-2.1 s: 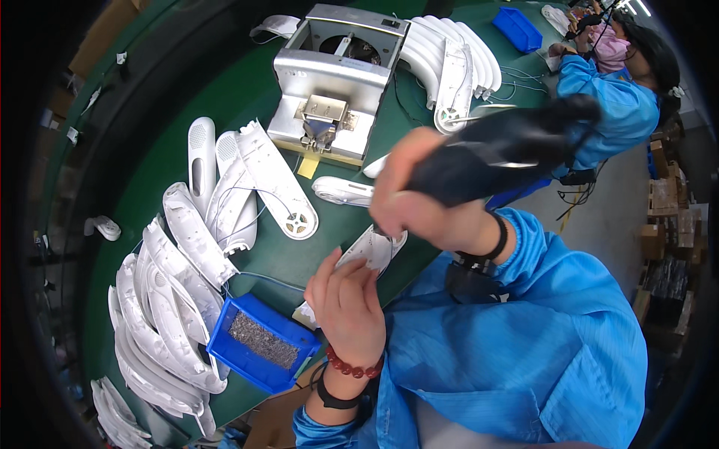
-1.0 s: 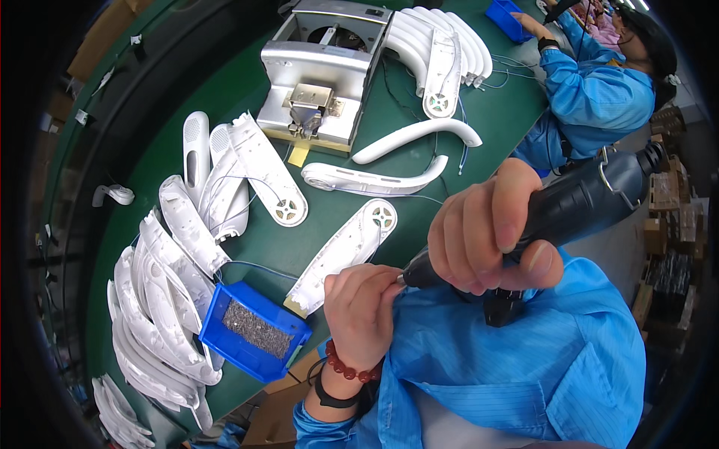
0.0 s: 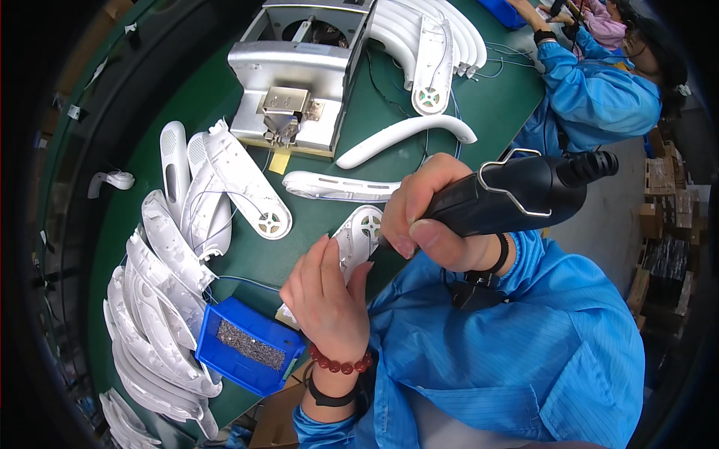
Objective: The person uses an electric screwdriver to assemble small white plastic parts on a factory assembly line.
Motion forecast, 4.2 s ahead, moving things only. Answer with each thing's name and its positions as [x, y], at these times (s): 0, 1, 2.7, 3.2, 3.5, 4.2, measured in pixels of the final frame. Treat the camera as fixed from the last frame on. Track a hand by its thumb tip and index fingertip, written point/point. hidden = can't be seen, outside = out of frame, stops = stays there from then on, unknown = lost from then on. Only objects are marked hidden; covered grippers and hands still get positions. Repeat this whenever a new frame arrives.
black electric screwdriver: [500, 199] [598, 204] [561, 308] [483, 242] [465, 237] [425, 206]
left hand: [358, 268]/[333, 242] [246, 338]/[236, 332] [375, 323]/[366, 305] [339, 282]/[315, 248] stops
right hand: [406, 231]/[414, 207] [604, 220]/[570, 191] [492, 375]/[475, 332] [375, 279]/[379, 245] [361, 276]/[366, 244] [341, 257]/[344, 236]

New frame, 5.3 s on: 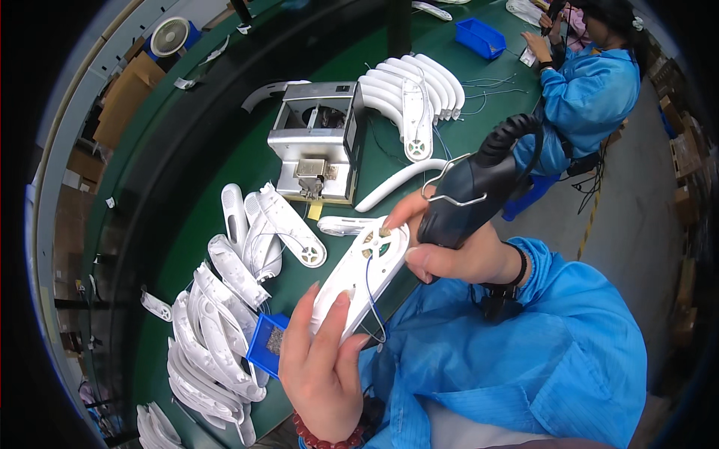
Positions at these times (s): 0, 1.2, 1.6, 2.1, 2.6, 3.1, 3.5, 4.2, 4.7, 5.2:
black electric screwdriver: [466, 200] [436, 139] [468, 132] [474, 127] [455, 169] [463, 189] [471, 173] [470, 159] [464, 161] [457, 162]
white plastic housing with yellow tape: [354, 281] [225, 137] [242, 121] stops
curved white plastic housing with wire: [270, 90] [270, 90] [322, 25] [254, 23] [355, 317] [347, 285] [351, 278] stops
left hand: [351, 335]/[342, 299] [235, 137]/[225, 121] [294, 78]/[293, 63] [193, 125]/[186, 121] [354, 365]/[295, 338] [344, 319]/[326, 291] [290, 362]/[273, 354] [276, 349]/[274, 343] [291, 346]/[288, 343] [273, 354]/[270, 352]
right hand: [412, 256]/[392, 220] [403, 177]/[396, 166] [441, 166]/[433, 157] [444, 164]/[437, 159] [443, 196]/[424, 197] [451, 208]/[436, 204] [449, 199]/[432, 192] [456, 189]/[434, 184] unknown

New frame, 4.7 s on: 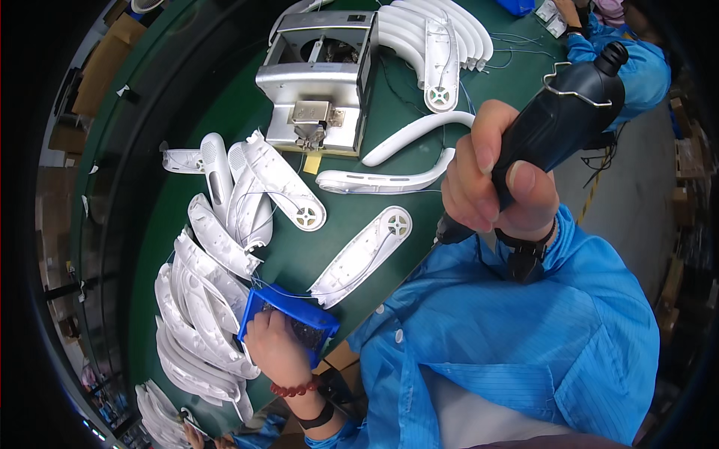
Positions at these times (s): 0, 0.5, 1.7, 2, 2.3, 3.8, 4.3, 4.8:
black electric screwdriver: [541, 132] [538, 135] [526, 186] [539, 188] [530, 222] [449, 150] [419, 143] [533, 216]
left hand: [285, 321]/[281, 317] [265, 333]/[262, 331] [386, 288]/[383, 276] [386, 282]/[380, 277] [389, 283]/[382, 279] [362, 255]/[363, 249] [360, 255]/[362, 247] [373, 283]/[376, 280]

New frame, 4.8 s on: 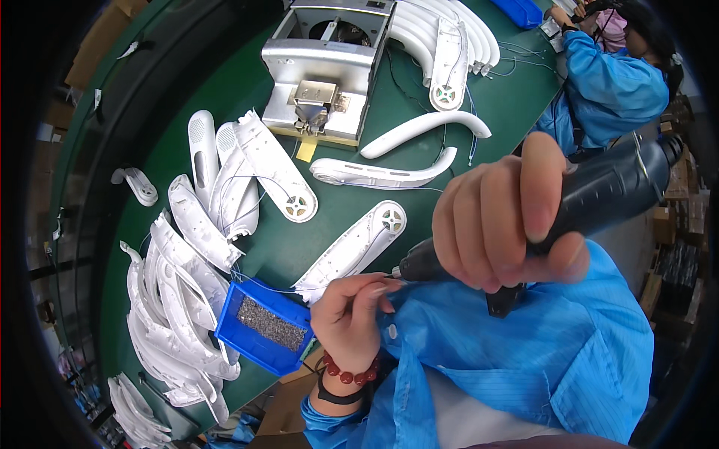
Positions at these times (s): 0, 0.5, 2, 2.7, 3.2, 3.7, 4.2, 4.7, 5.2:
black electric screwdriver: [567, 204] [569, 205] [494, 199] [560, 180] [569, 170] [567, 213] [545, 211] [531, 202] [475, 210]
left hand: [368, 281]/[371, 277] [378, 274]/[397, 281] [364, 263]/[345, 230] [273, 316]/[262, 303] [252, 319]/[249, 316] [390, 301]/[382, 292] [384, 298]/[384, 288] [380, 297]/[383, 288] [355, 277]/[324, 246]
right hand: [587, 257]/[547, 215] [558, 251]/[520, 213] [406, 233]/[415, 206] [533, 206]/[503, 176] [550, 196]/[513, 167] [562, 267]/[527, 228] [528, 278]/[489, 234] [511, 260]/[467, 224] [382, 252]/[387, 218]

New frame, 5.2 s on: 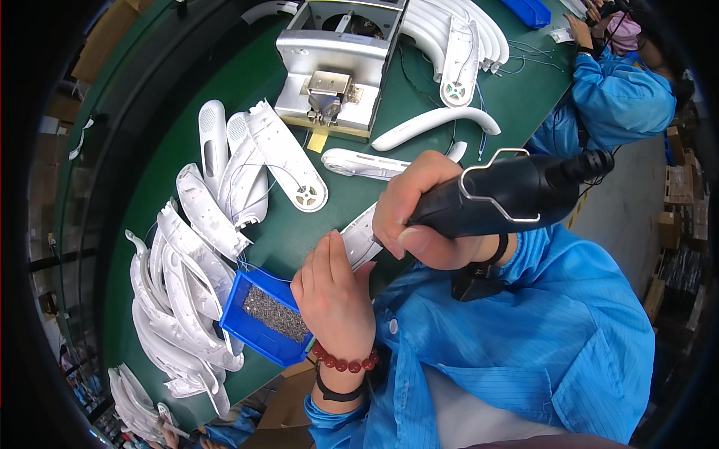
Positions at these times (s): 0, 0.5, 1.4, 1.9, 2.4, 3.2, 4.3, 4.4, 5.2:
black electric screwdriver: [489, 199] [469, 192] [586, 155] [554, 135] [517, 120] [578, 142] [547, 127] [547, 127] [551, 166]
curved white plastic housing with wire: [357, 241] [357, 241] [367, 245] [148, 101] outside stops
curved white plastic housing with wire: [209, 213] [209, 213] [209, 213] [209, 213] [205, 210] [357, 239] [340, 227] stops
left hand: [364, 268]/[334, 235] [364, 268]/[334, 236] [351, 284]/[345, 274] [152, 137]/[147, 129] [208, 186]/[185, 165] [362, 242]/[372, 215] [263, 322]/[258, 323] [262, 321]/[258, 322] [366, 282]/[381, 285]
right hand: [396, 238]/[402, 205] [391, 228]/[398, 197] [652, 168]/[627, 141] [568, 123]/[543, 124] [502, 125]/[478, 122] [576, 131]/[558, 130] [559, 129]/[518, 127] [558, 128]/[518, 126] [506, 208]/[490, 184]

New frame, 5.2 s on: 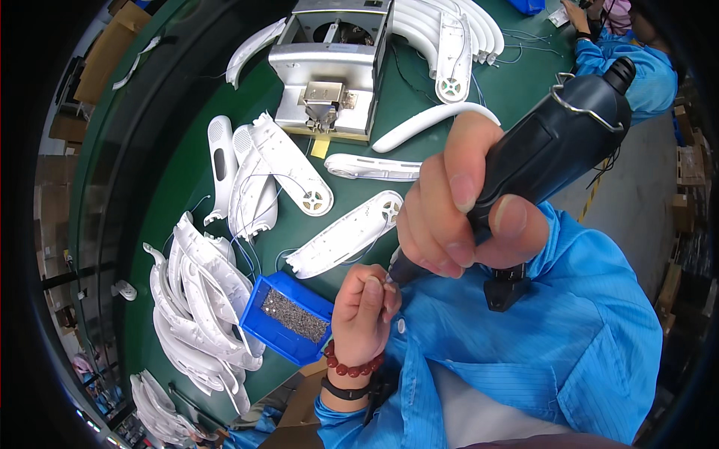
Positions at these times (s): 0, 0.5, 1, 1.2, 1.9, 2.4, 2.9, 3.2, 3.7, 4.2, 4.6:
black electric screwdriver: [528, 163] [524, 155] [524, 134] [519, 130] [459, 124] [434, 138] [466, 148] [517, 143] [535, 137] [541, 186] [535, 180]
left hand: [370, 281]/[386, 283] [377, 281]/[390, 284] [383, 283]/[393, 298] [386, 283]/[388, 284] [351, 247]/[325, 206] [355, 246]/[331, 217] [342, 252]/[324, 218] [285, 328]/[276, 322] [290, 321]/[287, 316] [380, 287]/[375, 281] [382, 285]/[374, 276]
right hand: [482, 209]/[466, 186] [484, 207]/[466, 184] [508, 179]/[475, 171] [510, 168]/[476, 164] [386, 151]/[390, 141] [364, 164]/[370, 151] [443, 155]/[428, 134] [496, 158]/[469, 132] [519, 145]/[495, 125] [537, 248]/[487, 205] [525, 237]/[477, 198]

